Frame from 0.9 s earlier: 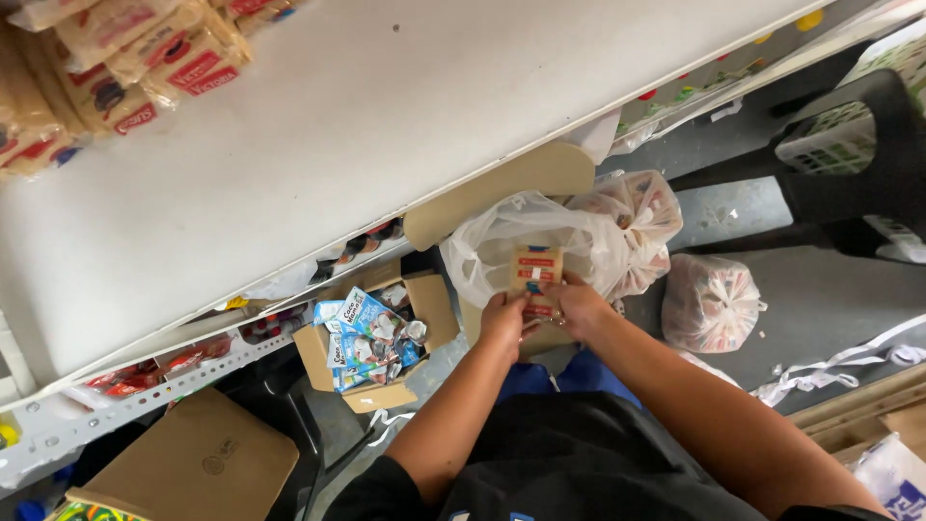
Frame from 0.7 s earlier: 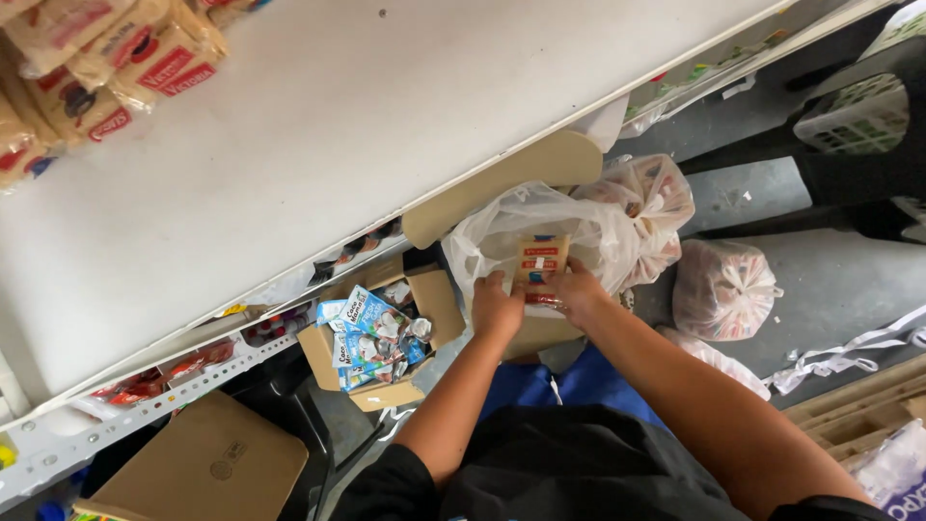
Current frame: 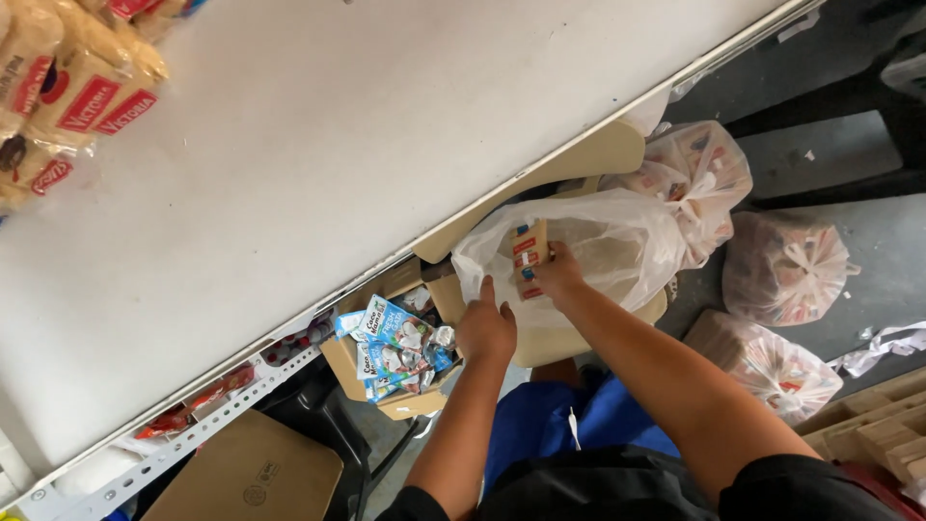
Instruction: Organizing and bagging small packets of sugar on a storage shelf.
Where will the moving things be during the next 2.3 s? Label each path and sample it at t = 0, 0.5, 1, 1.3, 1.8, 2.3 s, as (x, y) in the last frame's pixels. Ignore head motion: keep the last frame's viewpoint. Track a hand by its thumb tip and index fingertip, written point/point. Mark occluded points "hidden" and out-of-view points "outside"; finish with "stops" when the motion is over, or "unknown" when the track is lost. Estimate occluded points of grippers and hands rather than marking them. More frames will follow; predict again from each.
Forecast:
left hand: (505, 307)/(483, 275) (501, 299)/(487, 275) (502, 298)/(483, 273) (499, 290)/(477, 266) (495, 286)/(470, 261) (495, 288)/(468, 263)
right hand: (533, 270)/(544, 243) (530, 263)/(534, 243) (524, 258)/(528, 236) (538, 264)/(537, 236) (531, 269)/(540, 234) (583, 313)/(566, 289)

